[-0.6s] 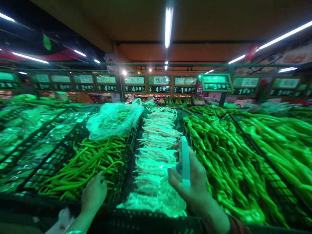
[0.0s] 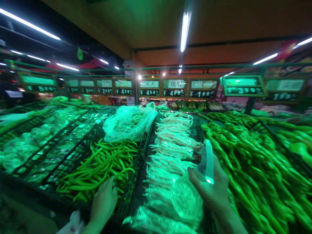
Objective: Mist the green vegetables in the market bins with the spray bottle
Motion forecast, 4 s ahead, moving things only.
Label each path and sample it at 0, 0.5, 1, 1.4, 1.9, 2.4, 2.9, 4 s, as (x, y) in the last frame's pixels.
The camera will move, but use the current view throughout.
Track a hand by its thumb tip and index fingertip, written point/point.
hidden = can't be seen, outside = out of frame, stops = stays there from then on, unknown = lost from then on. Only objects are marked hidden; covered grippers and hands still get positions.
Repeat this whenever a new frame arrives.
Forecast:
clear spray bottle with white trigger head: (194, 183) (206, 177) (205, 179) (203, 180) (201, 181) (193, 185) (208, 171) (188, 173)
right hand: (191, 164)/(198, 147) (200, 160)/(209, 146) (201, 162)/(208, 149) (199, 164)/(205, 149) (196, 166)/(202, 149) (188, 171)/(191, 151) (201, 156)/(206, 139) (181, 159)/(180, 141)

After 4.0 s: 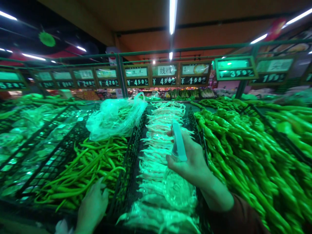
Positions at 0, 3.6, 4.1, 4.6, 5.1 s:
clear spray bottle with white trigger head: (178, 169) hidden (199, 168) (190, 175) (176, 184)

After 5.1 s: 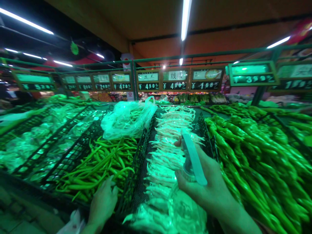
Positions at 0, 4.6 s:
clear spray bottle with white trigger head: (188, 190) (134, 203)
right hand: (179, 170)/(176, 142) (128, 185)/(125, 158)

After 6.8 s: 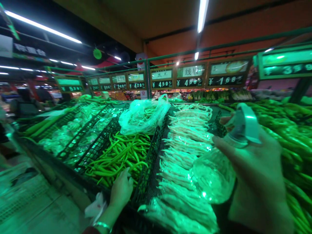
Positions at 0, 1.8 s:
clear spray bottle with white trigger head: (223, 160) (147, 211)
right hand: (215, 135)/(224, 121) (141, 193)/(136, 154)

